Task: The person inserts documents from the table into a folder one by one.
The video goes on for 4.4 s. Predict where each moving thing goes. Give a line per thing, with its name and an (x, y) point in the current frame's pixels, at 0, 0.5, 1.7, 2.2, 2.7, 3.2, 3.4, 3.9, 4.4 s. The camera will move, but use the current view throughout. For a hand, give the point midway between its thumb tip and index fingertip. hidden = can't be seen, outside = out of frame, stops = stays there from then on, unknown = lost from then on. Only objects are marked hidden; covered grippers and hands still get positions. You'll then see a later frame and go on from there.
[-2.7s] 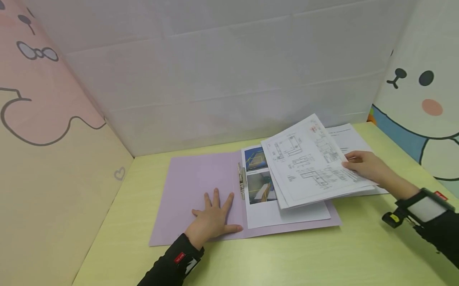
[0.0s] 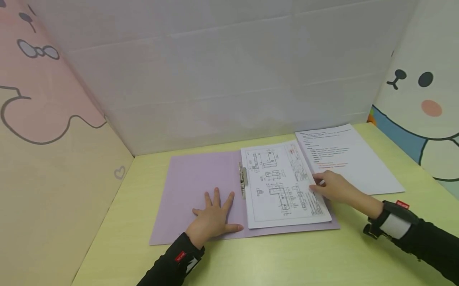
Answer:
right hand: (309, 183) (320, 177) (376, 166) (380, 166) (381, 166) (379, 166) (380, 165) (384, 162) (384, 160)

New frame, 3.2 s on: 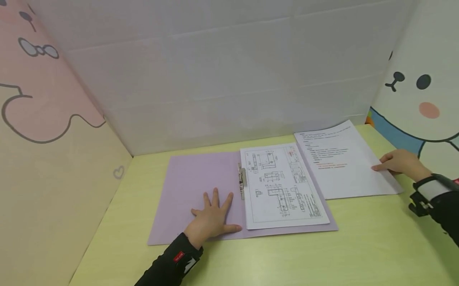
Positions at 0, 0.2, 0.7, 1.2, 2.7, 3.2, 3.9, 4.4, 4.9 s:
sheet with black and red text: (346, 160) (346, 159) (348, 158) (349, 158) (347, 153) (341, 149) (326, 155) (315, 159) (307, 162)
right hand: (379, 167) (380, 166) (383, 163) (384, 161) (390, 157) (384, 157) (366, 161) (353, 164) (344, 166)

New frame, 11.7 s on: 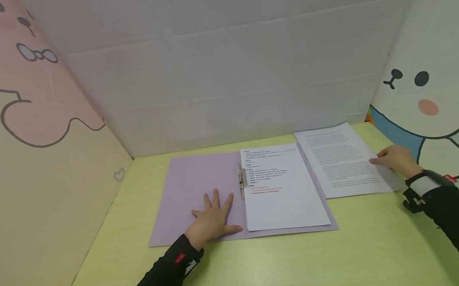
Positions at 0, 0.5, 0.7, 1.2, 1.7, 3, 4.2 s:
sheet with dense black paragraphs: (346, 159) (349, 158) (351, 158) (351, 157) (351, 156) (346, 153) (329, 156)
right hand: (375, 160) (381, 158) (383, 158) (382, 156) (382, 152) (386, 153) (367, 158)

